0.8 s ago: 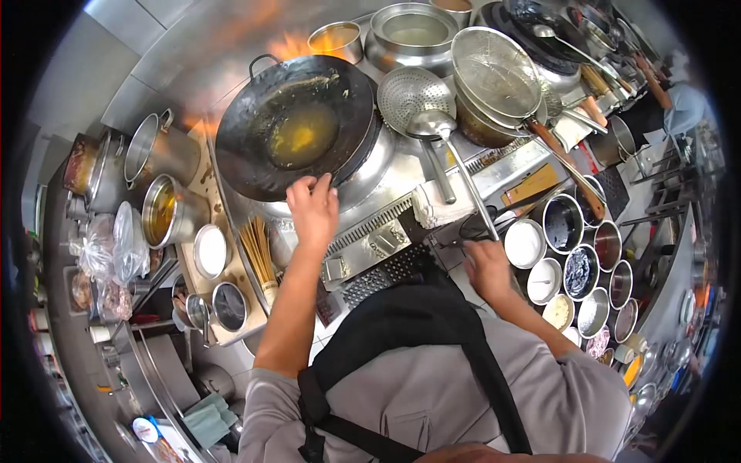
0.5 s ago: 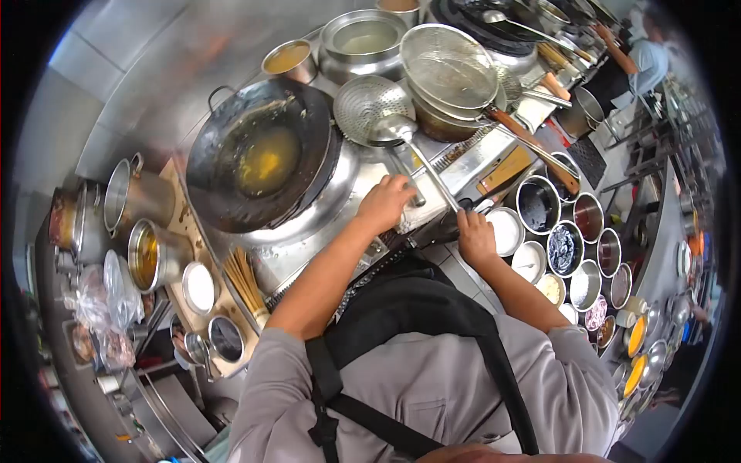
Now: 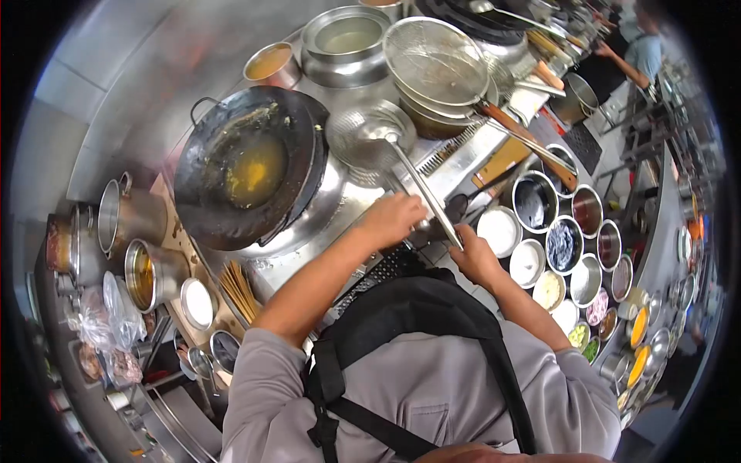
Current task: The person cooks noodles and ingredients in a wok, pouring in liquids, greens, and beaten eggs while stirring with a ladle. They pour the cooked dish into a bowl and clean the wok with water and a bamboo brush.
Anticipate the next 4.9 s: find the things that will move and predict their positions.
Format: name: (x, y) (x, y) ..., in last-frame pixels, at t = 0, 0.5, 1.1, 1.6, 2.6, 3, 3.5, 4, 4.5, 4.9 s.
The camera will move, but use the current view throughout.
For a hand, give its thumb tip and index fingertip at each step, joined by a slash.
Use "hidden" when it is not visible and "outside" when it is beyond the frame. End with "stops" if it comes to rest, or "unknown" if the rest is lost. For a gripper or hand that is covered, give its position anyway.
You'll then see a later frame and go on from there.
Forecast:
long-handled steel ladle: (409, 167) (370, 31) outside outside (346, 20) (357, 32) (334, 53) (404, 150) (403, 184) (403, 184)
bamboo wok brush: (242, 295) (242, 295) (242, 295) (242, 295) (242, 295) (242, 295) (242, 295) (241, 308) (223, 315) (234, 182)
left hand: (410, 224)/(419, 215) outside/(335, 431) outside/(352, 454) outside/(326, 443) (318, 371)/(318, 368) (312, 359)/(311, 357) (292, 350)/(290, 349) (269, 328)/(245, 318) (258, 357)/(245, 314) (290, 346)/(286, 329)
right hand: (451, 246)/(455, 226) (380, 62)/(381, 54) outside (374, 22)/(367, 9) (370, 35)/(368, 32) (360, 27)/(361, 28) (375, 46)/(376, 50) (443, 254)/(443, 217) (360, 295)/(351, 274) (288, 234)/(264, 183)

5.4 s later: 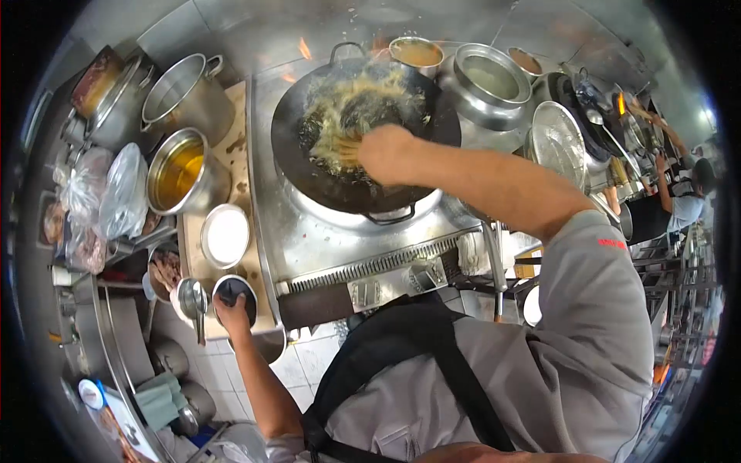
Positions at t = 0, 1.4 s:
bamboo wok brush: (361, 152) (373, 121)
dark gray cloth: (234, 297) (298, 349)
left hand: (241, 296)/(218, 291) (282, 349)/(295, 333)
right hand: (378, 154)/(378, 150) (405, 134)/(399, 128)

